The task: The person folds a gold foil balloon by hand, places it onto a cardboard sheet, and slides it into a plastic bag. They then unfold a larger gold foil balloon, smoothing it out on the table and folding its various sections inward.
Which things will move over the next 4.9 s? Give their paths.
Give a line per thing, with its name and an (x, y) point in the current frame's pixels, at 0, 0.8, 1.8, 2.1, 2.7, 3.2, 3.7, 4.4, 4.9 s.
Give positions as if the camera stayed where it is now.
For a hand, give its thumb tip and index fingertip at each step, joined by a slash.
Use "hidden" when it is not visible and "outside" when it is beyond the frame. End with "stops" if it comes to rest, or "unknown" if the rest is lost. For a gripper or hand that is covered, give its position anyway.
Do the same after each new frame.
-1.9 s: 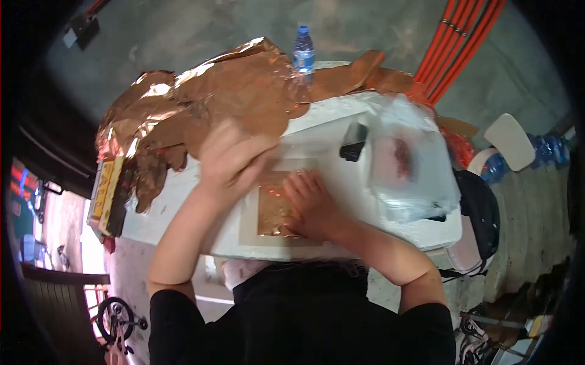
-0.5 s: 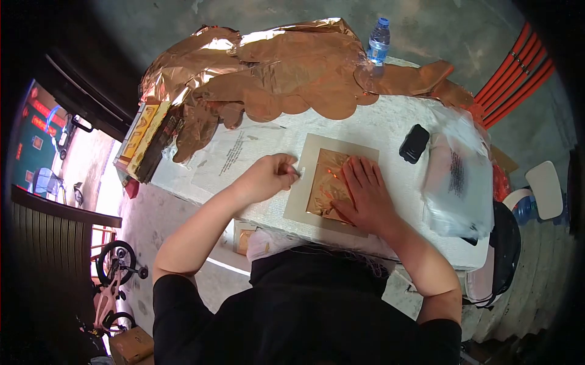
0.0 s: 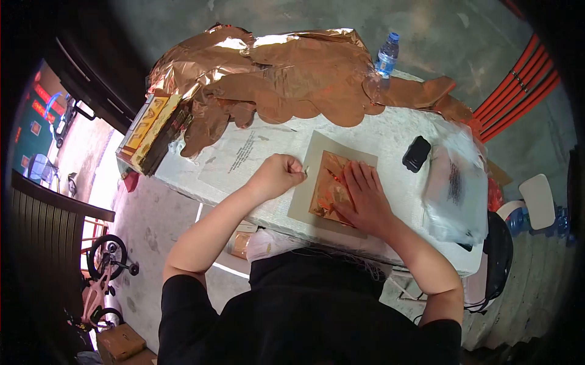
small folded gold foil balloon: (335, 188) (322, 186) (318, 185) (317, 186) (318, 186) (323, 185) (330, 188) (323, 186) (323, 184)
cardboard backing sheet: (333, 185) (333, 185) (333, 185) (333, 185) (321, 185) (324, 184) (326, 186) (320, 187) (314, 183)
clear plastic bag with warning text: (250, 157) (244, 160) (250, 163) (254, 164) (261, 170) (265, 171) (268, 171) (267, 172) (272, 171)
left hand: (304, 175)/(297, 178) (283, 168)/(278, 154) (286, 172)/(279, 170) (292, 172)/(286, 170) (299, 175)/(294, 173) (304, 181)/(300, 175) (301, 192)/(303, 178) (311, 183)/(305, 147) (322, 187)/(318, 152)
right hand: (336, 204)/(348, 167) (322, 201)/(335, 166) (322, 201)/(332, 165) (322, 202)/(327, 168) (322, 203)/(327, 168) (324, 211)/(330, 168) (347, 227)/(352, 174) (338, 224)/(344, 173) (329, 221)/(335, 168)

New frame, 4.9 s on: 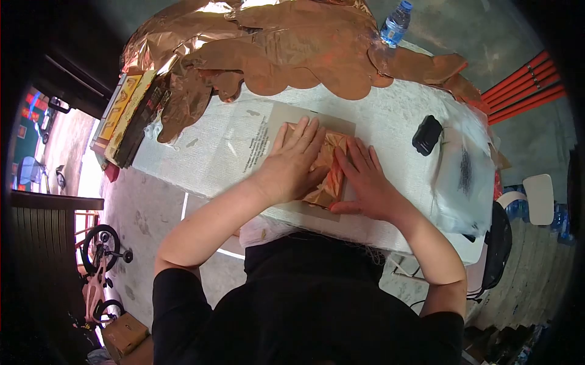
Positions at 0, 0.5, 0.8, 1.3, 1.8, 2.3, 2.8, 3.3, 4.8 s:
small folded gold foil balloon: (324, 168) (316, 168) (317, 166) (315, 164) (305, 163) (304, 166) (305, 162) (289, 153) (311, 155)
cardboard backing sheet: (312, 162) (308, 162) (307, 161) (299, 158) (291, 158) (292, 155) (288, 154) (275, 148) (313, 153)
clear plastic bag with warning text: (265, 153) (269, 154) (271, 152) (272, 153) (277, 155) (279, 155) (281, 154) (275, 149) (313, 155)
left hand: (324, 171)/(319, 130) (307, 201)/(313, 138) (310, 194)/(308, 132) (316, 184)/(312, 132) (300, 184)/(307, 134) unknown
right hand: (331, 209)/(339, 149) (332, 209)/(342, 146) (331, 208)/(346, 146) (322, 206)/(338, 144) (312, 206)/(329, 144) (315, 204)/(329, 142) (312, 204)/(329, 146) (299, 202)/(318, 141) (329, 195)/(331, 191)

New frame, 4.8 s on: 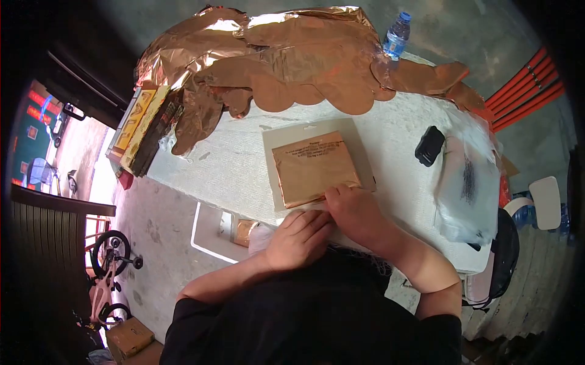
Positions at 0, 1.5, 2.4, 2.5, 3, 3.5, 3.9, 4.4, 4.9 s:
small folded gold foil balloon: (315, 169) (317, 166) (329, 159) (329, 158) (327, 157) (323, 158) stops
cardboard backing sheet: (317, 166) (318, 163) (328, 155) (330, 154) (328, 153) (324, 155) (321, 159) stops
clear plastic bag with warning text: (317, 168) (318, 165) (329, 157) (331, 156) (329, 155) (325, 157) (323, 161) stops
left hand: (319, 240)/(332, 224) (304, 242)/(313, 236) (328, 191)/(337, 172) (327, 190)/(336, 172) (326, 189)/(335, 173) (330, 191)/(335, 180) (330, 184)/(329, 180) stops
right hand: (333, 206)/(334, 202) (345, 205)/(352, 183) (433, 180)/(436, 174) (473, 167)/(476, 162) (472, 144)/(474, 143) (479, 156)/(484, 156) (385, 219)/(391, 216) (371, 200)/(376, 200) (370, 186)/(376, 189)

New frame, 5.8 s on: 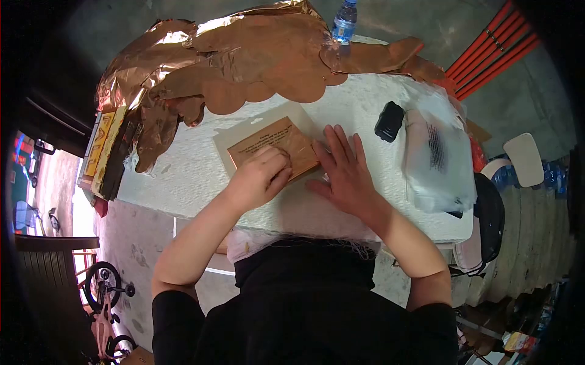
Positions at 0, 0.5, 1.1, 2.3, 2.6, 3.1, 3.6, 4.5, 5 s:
left hand: (287, 172)/(286, 167) (289, 174)/(286, 169) (288, 172)/(287, 170) (298, 174)/(309, 145) (297, 176)/(309, 148) (292, 175)/(297, 155) (294, 180)/(302, 154) (255, 186)/(265, 169) (255, 189)/(265, 170)
right hand: (312, 183)/(318, 143) (317, 180)/(317, 142) (317, 182)/(315, 140) (315, 190)/(318, 148) (317, 190)/(319, 150) (311, 187)/(315, 145) (320, 187)/(320, 150) (296, 205)/(296, 197) (278, 206)/(278, 198)

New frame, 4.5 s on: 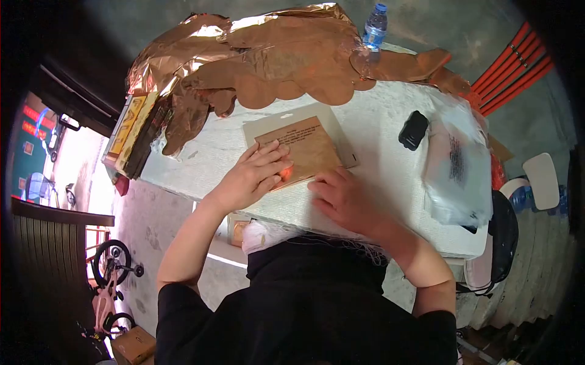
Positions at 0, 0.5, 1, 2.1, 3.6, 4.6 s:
small folded gold foil balloon: (300, 152) (298, 152) (298, 153) (297, 154) (285, 172) (297, 140)
cardboard backing sheet: (300, 149) (297, 147) (298, 148) (296, 151) (284, 167) (298, 128)
clear plastic bag with warning text: (300, 151) (296, 150) (296, 151) (297, 153) (284, 168) (298, 128)
left hand: (278, 179)/(290, 164) (278, 182)/(289, 165) (277, 183)/(289, 164) (265, 171)/(278, 154) (252, 205)/(243, 197) (257, 163)/(261, 151)
right hand: (316, 201)/(317, 193) (298, 201)/(300, 193) (313, 205)/(314, 194) (477, 193)/(475, 193) (339, 172)/(343, 170) (349, 154)/(347, 148)

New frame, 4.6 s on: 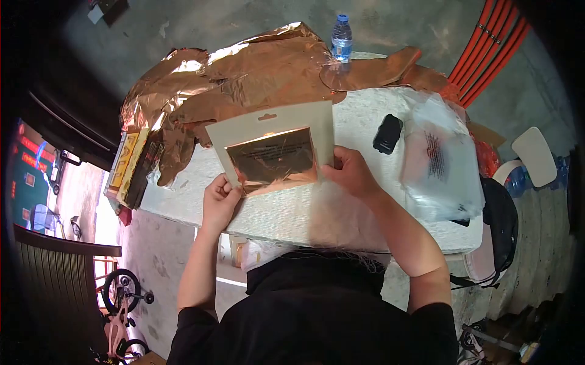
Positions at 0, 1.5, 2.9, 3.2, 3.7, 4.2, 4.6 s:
small folded gold foil balloon: (272, 162) (194, 263) (226, 254) stops
cardboard backing sheet: (272, 151) (194, 259) (223, 251) stops
clear plastic bag with warning text: (272, 151) (194, 259) (223, 251) stops
large gold foil balloon: (251, 87) (251, 87) (251, 87) (253, 100) (252, 97) (226, 104) (290, 141)
left hand: (239, 186)/(242, 175) (182, 270)/(186, 264) (206, 163)/(207, 162) (191, 149)/(188, 148) (171, 132)/(170, 133) (171, 140)/(172, 142) (322, 238)/(323, 233)
right hand: (322, 168)/(319, 162) (311, 176)/(310, 180) (274, 131)/(273, 110) (278, 125)/(283, 102) (282, 118)/(293, 96) (284, 117)/(286, 97) (312, 111)/(309, 93)

